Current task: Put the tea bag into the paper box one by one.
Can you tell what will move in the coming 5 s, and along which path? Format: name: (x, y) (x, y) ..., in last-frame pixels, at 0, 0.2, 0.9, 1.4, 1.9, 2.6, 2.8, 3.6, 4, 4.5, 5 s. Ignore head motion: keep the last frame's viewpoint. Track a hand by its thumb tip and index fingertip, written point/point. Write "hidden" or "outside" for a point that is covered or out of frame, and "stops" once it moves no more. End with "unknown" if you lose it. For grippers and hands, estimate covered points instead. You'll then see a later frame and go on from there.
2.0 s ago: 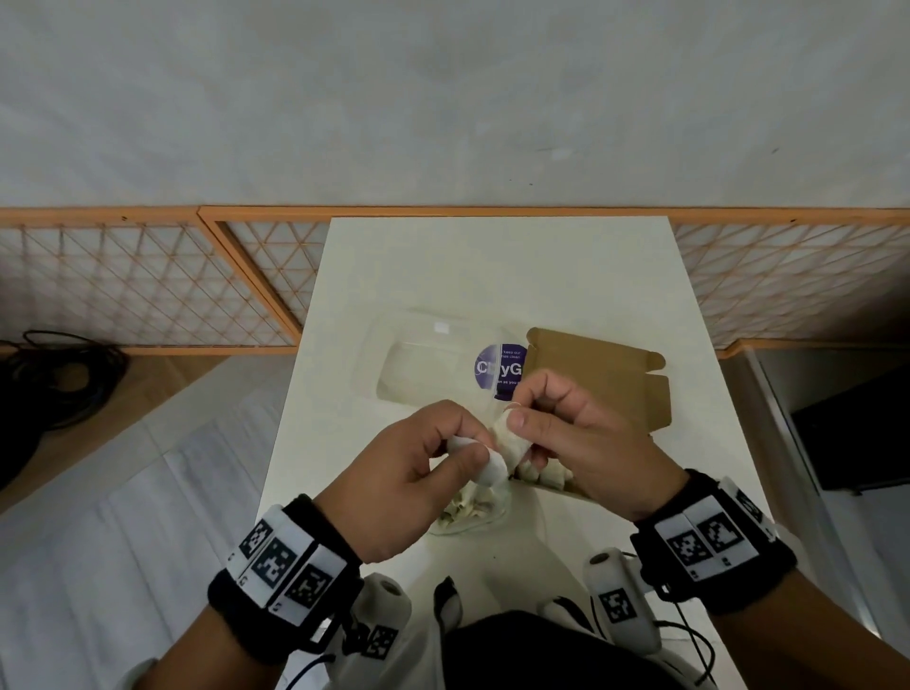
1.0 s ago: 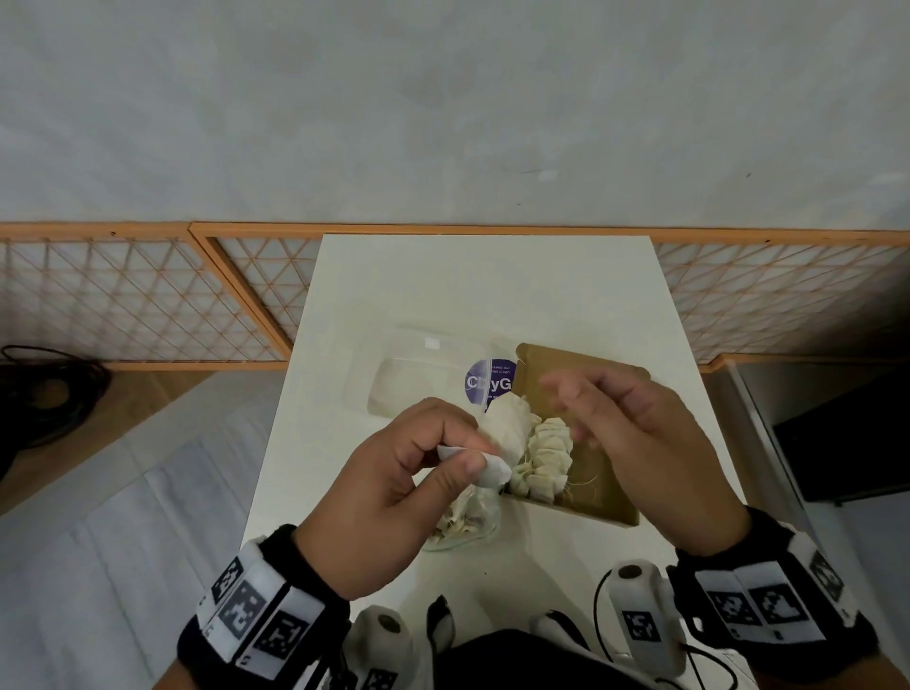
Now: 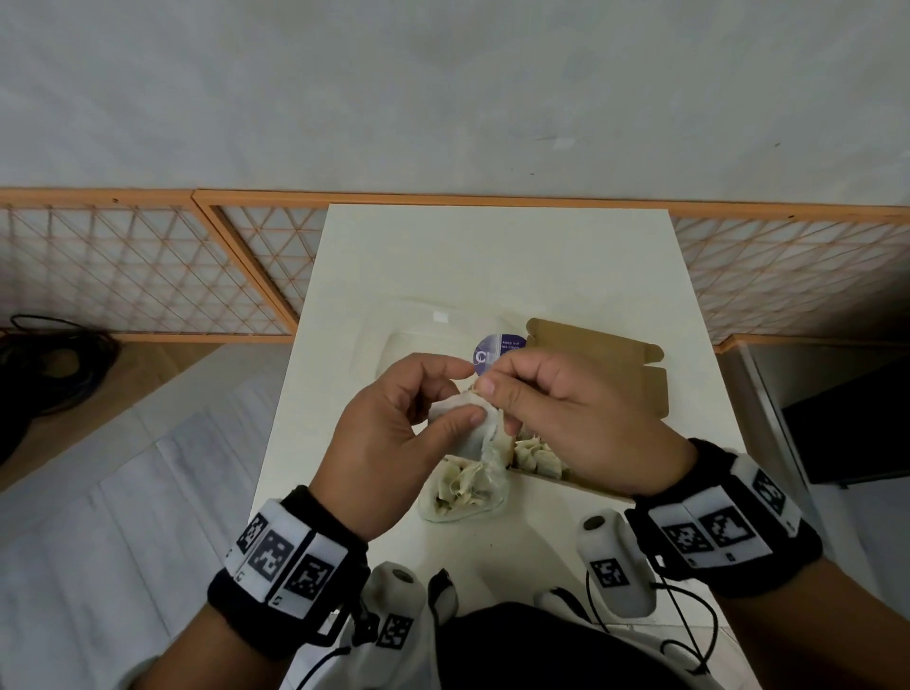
white tea bags with strings: (466, 421) (454, 416) (415, 420) (404, 434) (520, 398) (501, 402) (463, 418) (413, 422) (410, 415) (593, 433) (659, 443)
left hand: (475, 414)/(472, 370) (460, 408)/(461, 373) (413, 408)/(414, 404) (409, 436)/(401, 438) (522, 405)/(519, 407) (503, 391)/(507, 360) (462, 406)/(456, 402) (420, 397)/(418, 395) (417, 392)/(414, 394) (586, 452)/(595, 440) (669, 440)/(679, 435)
right hand: (486, 381)/(486, 410) (467, 373)/(459, 394) (467, 476)/(466, 474) (496, 417)/(491, 425) (554, 364)/(555, 367) (538, 392)/(536, 396) (509, 401)/(500, 405) (472, 488)/(468, 488) (501, 434)/(503, 444) (633, 410)/(617, 399) (697, 409)/(683, 390)

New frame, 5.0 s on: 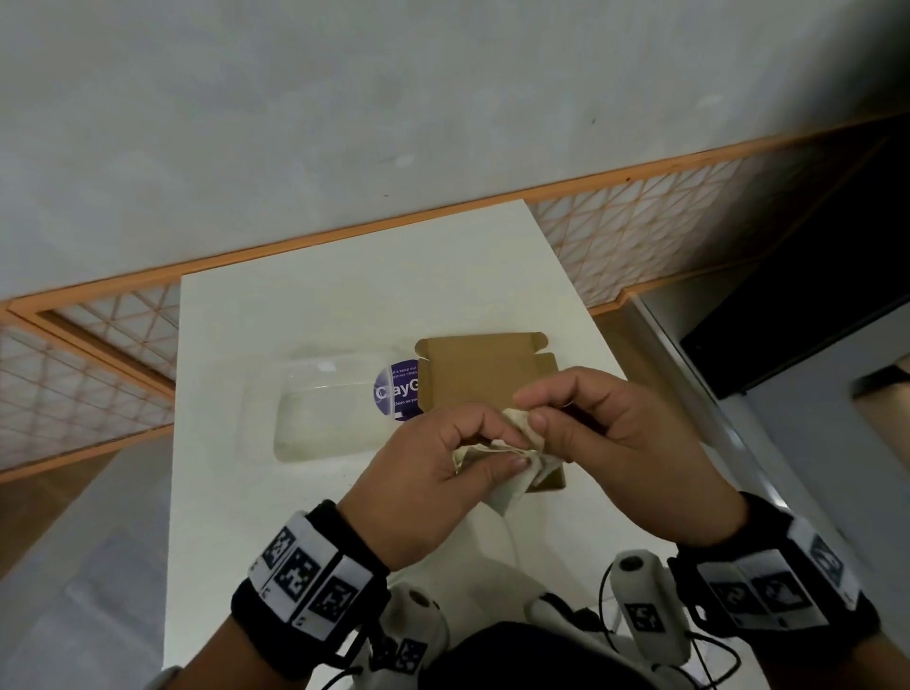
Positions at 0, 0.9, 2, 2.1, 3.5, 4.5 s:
white tea bags with strings: (512, 465) (524, 499) (488, 445) (488, 446) (520, 421) (499, 413)
left hand: (521, 458)/(524, 454) (526, 483)/(533, 475) (496, 427)/(488, 401) (495, 429)/(483, 389) (442, 436)/(434, 432) (363, 517)/(358, 505)
right hand: (538, 418)/(521, 405) (546, 366)/(537, 355) (528, 408)/(519, 429) (529, 405)/(517, 432) (525, 415)/(530, 426) (500, 415)/(504, 417)

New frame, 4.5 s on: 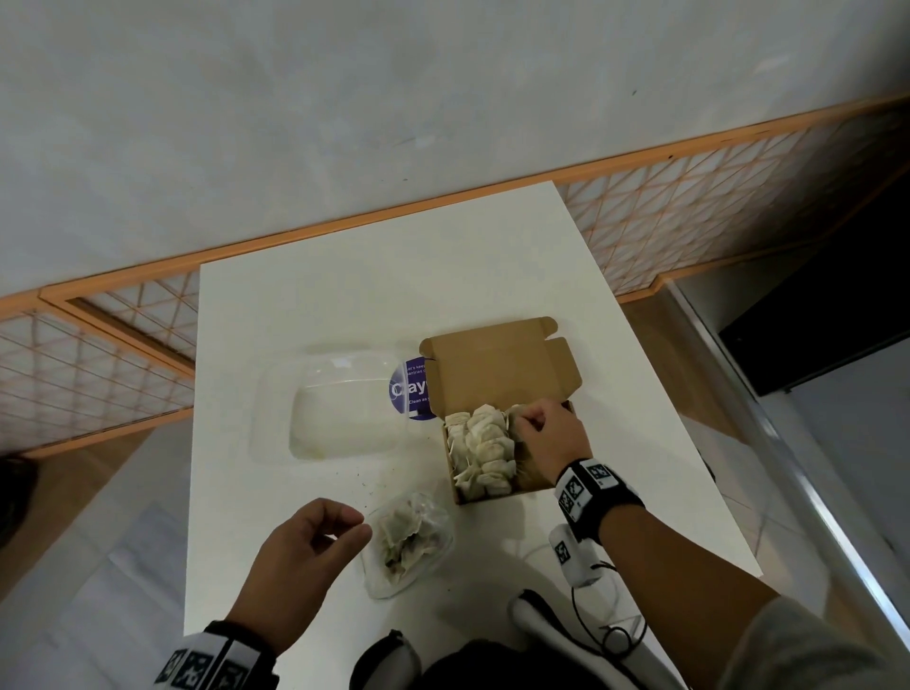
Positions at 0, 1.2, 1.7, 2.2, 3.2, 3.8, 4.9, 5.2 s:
white tea bags with strings: hidden (411, 519) (399, 498) (407, 492) (382, 476) (290, 546) (315, 525) (392, 515)
left hand: (369, 531)/(364, 521) (378, 534)/(385, 484) (403, 522)/(377, 449) (398, 476)/(412, 480) (383, 462)/(398, 475) (289, 522)/(298, 535) (327, 536)/(332, 536) (397, 506)/(400, 509)
right hand: (519, 419)/(523, 422) (422, 508)/(424, 517) (413, 480)/(426, 492) (403, 462)/(423, 485) (419, 416)/(428, 451) (407, 530)/(407, 520) (431, 452)/(401, 427) (431, 468)/(390, 433)

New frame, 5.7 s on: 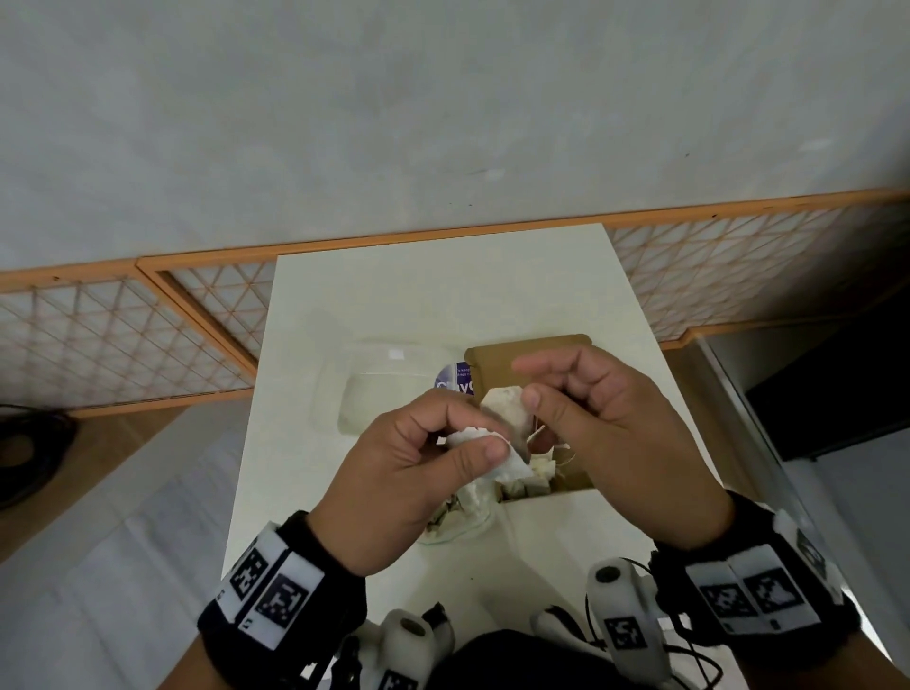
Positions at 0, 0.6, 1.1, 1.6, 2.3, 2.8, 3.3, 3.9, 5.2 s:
white tea bags with strings: (495, 445) (495, 432) (493, 430) (501, 388) (535, 395) (578, 446) (565, 432) (563, 434) (554, 435)
left hand: (491, 443)/(496, 446) (496, 432)/(497, 420) (494, 409)/(490, 403) (500, 377)/(497, 375) (510, 389)/(505, 385) (457, 456)/(455, 452) (442, 507)/(437, 506) (458, 500)/(459, 480) (426, 452)/(437, 475)
right hand: (531, 393)/(515, 370) (527, 410)/(523, 380) (532, 405)/(515, 380) (494, 411)/(482, 417) (517, 414)/(510, 405) (582, 457)/(583, 450) (557, 444)/(570, 425) (563, 457)/(569, 435) (463, 467)/(456, 480)

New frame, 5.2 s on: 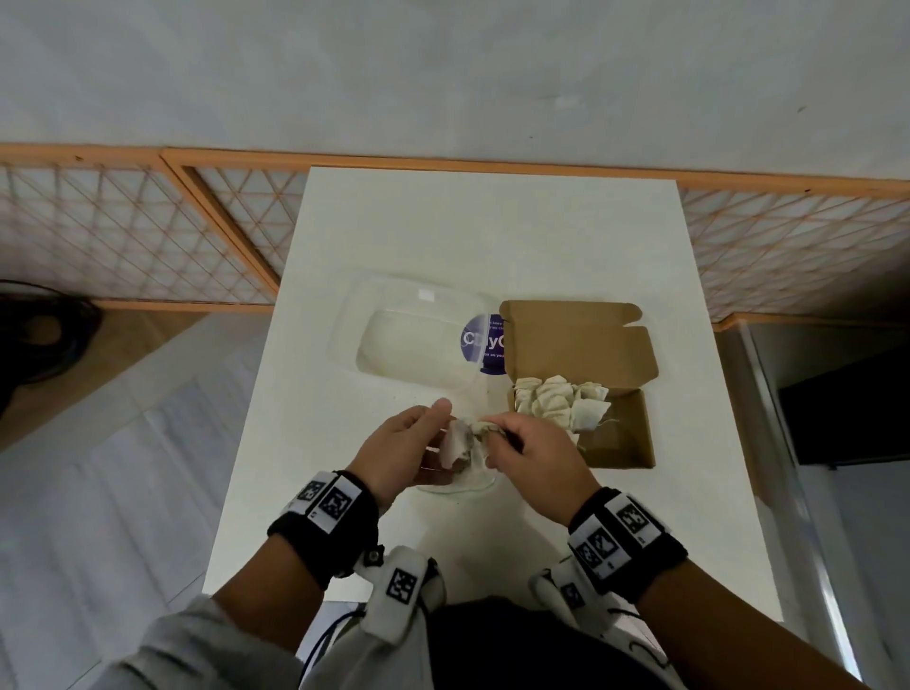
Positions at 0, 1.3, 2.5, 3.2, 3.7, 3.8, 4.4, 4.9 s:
white tea bag with string: (461, 442) (495, 429) (494, 410) (494, 441) (483, 404) (472, 402) (397, 444) (401, 446)
left hand: (450, 408)/(458, 433) (459, 430)/(458, 400) (477, 400)/(489, 338) (450, 353)/(471, 349) (478, 377)/(472, 365) (460, 367)/(469, 368) (386, 425)/(396, 423) (394, 430)/(403, 429)
right hand: (487, 430)/(477, 442) (525, 442)/(497, 409) (487, 409)/(484, 384) (496, 420)/(490, 414) (486, 380)/(491, 377) (475, 380)/(478, 373) (471, 438)/(456, 435) (470, 427)/(479, 439)

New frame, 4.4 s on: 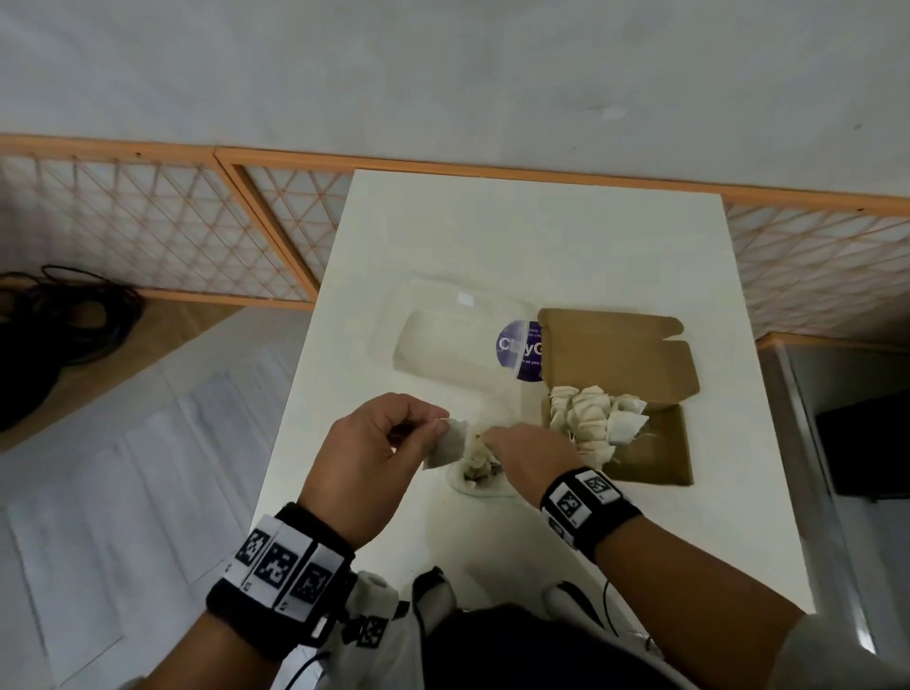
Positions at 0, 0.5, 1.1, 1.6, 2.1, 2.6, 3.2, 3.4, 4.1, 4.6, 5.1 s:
white tea bag with string: (445, 442) (449, 445) (494, 462) (663, 458) (489, 422) (448, 439) (473, 445) (498, 451) (675, 499) (664, 475) (639, 478)
left hand: (435, 424)/(446, 422) (442, 429)/(452, 428) (491, 453)/(495, 461) (641, 446)/(650, 446) (485, 399)/(489, 410) (440, 418)/(447, 429) (467, 428)/(470, 439) (495, 441)/(494, 450) (671, 462)/(685, 464) (652, 450)/(657, 463) (633, 458)/(638, 469)
right hand: (506, 443)/(490, 439) (507, 431)/(514, 444) (544, 409)/(546, 420) (702, 342)/(679, 365) (508, 454)/(505, 458) (500, 449)/(497, 454) (526, 435)/(531, 441) (555, 413)/(557, 420) (742, 365)/(702, 374) (768, 341)/(752, 362) (755, 317)/(759, 321)

